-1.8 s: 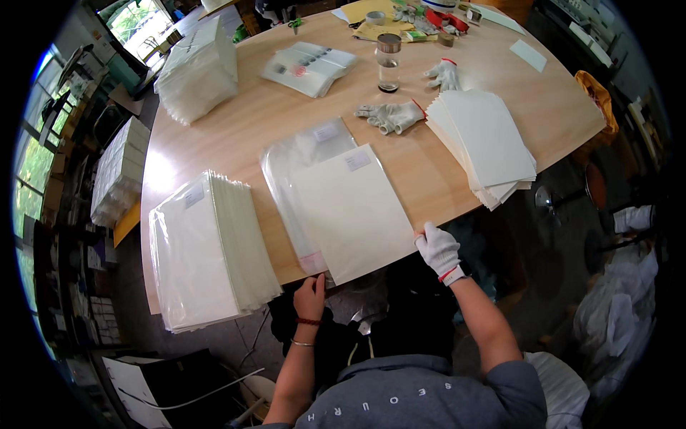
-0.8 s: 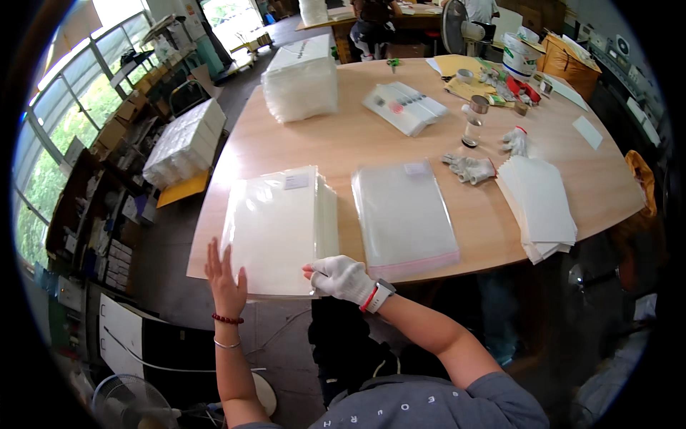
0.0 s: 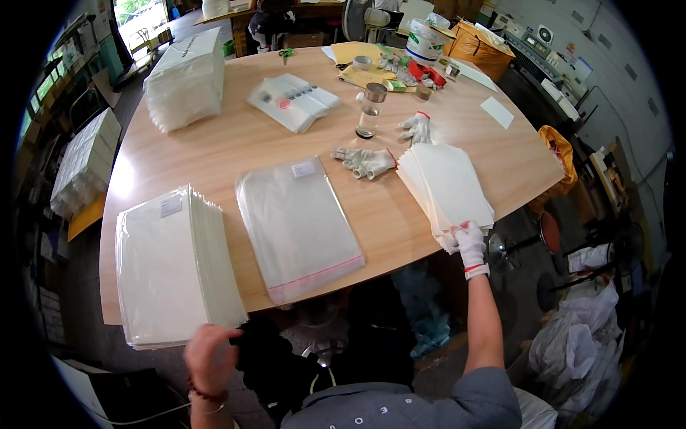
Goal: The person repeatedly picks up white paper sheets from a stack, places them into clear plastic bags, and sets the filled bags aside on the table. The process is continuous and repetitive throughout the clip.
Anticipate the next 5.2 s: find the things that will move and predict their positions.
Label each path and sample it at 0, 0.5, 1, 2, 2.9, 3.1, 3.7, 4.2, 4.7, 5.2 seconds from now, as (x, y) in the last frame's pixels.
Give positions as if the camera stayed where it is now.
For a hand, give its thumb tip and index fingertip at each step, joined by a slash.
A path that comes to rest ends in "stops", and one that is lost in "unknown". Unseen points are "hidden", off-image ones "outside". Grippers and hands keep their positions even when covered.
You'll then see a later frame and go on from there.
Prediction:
white paper sheet: (452, 184) (462, 189) (363, 285) (322, 240) (320, 244) (322, 245) (321, 250) (320, 259) (156, 268) (160, 269)
clear plastic bag: (299, 227) (299, 227) (292, 214) (323, 239) (320, 244) (322, 245) (321, 250) (320, 259) (156, 268) (160, 269)
left hand: (227, 339)/(229, 329) (289, 259)/(289, 254) (273, 251)/(268, 248) (346, 307)/(347, 302) (294, 315)/(309, 314) (293, 319)/(300, 317) (301, 312)/(294, 313) (296, 312)/(294, 312) (127, 329)/(121, 322) (165, 309)/(151, 287)
right hand: (458, 222)/(461, 226) (484, 225)/(482, 220) (420, 311)/(412, 304) (360, 287)/(357, 285) (466, 259)/(466, 258) (447, 302)/(452, 299) (379, 281)/(382, 280) (373, 293)/(370, 281) (205, 310)/(203, 303) (345, 255)/(348, 257)

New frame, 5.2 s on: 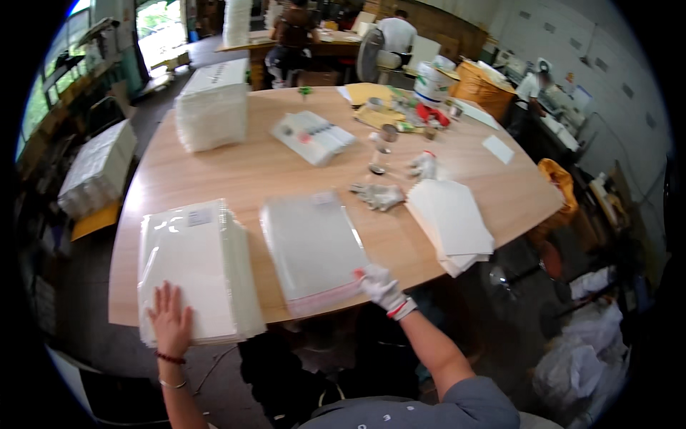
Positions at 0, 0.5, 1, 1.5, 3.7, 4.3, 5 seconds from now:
white paper sheet: (454, 218) (458, 221) (470, 211) (371, 310) (341, 267) (339, 271) (349, 284)
clear plastic bag: (314, 250) (314, 250) (314, 250) (316, 241) (342, 267) (341, 270) (349, 284)
left hand: (186, 310)/(174, 288) (236, 341)/(245, 336) (308, 288)/(308, 278) (297, 274)/(294, 269) (307, 329)/(315, 331) (316, 329)/(312, 329) (324, 328)/(320, 322)
right hand: (362, 275)/(364, 278) (457, 256)/(462, 252) (487, 236)/(486, 236) (426, 323)/(415, 315) (456, 318)/(456, 319) (389, 306)/(392, 305) (392, 321)/(390, 307)

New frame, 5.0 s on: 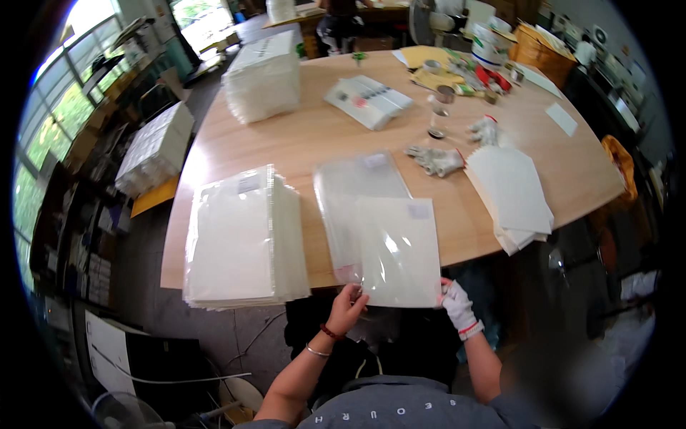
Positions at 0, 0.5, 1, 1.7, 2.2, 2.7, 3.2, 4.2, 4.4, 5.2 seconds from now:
white paper sheet: (398, 252) (231, 234) stops
clear plastic bag: (398, 252) (230, 234) stops
white paper sheet: (514, 189) (514, 189) (514, 189) (521, 184) (431, 289) (424, 273) (424, 282) (395, 232) (394, 234) (390, 236)
clear plastic bag: (352, 193) (352, 193) (352, 193) (352, 193) (366, 206) (362, 201) (371, 205) (394, 232) stops
left hand: (366, 297)/(363, 290) (184, 286)/(177, 274) (238, 277)/(221, 255) (355, 252)/(356, 238) (350, 237)/(351, 233) (350, 244)/(353, 246) (398, 266)/(400, 259) (363, 300)/(371, 300) (356, 297)/(372, 299) (363, 289)/(355, 291)
right hand: (438, 294)/(438, 279) (267, 277)/(265, 270) (453, 228)/(455, 223) (542, 211)/(537, 221) (496, 292)/(486, 289) (470, 303)/(467, 295) (464, 320)/(458, 316) (366, 307)/(367, 302) (529, 247)/(522, 250) (440, 271)/(444, 271)

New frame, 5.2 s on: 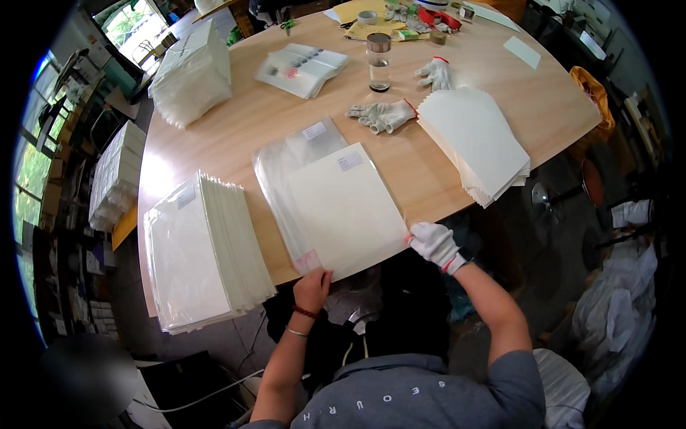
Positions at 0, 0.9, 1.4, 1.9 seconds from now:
white paper sheet: (348, 210) (287, 237) (187, 250) (189, 252)
clear plastic bag: (348, 210) (286, 238) (186, 250) (189, 252)
left hand: (332, 273)/(325, 276) (265, 314)/(264, 315) (185, 296)/(166, 277) (201, 290)/(186, 270)
right hand: (410, 238)/(415, 237) (359, 277)/(357, 273) (229, 293)/(234, 294) (468, 251)/(472, 247)

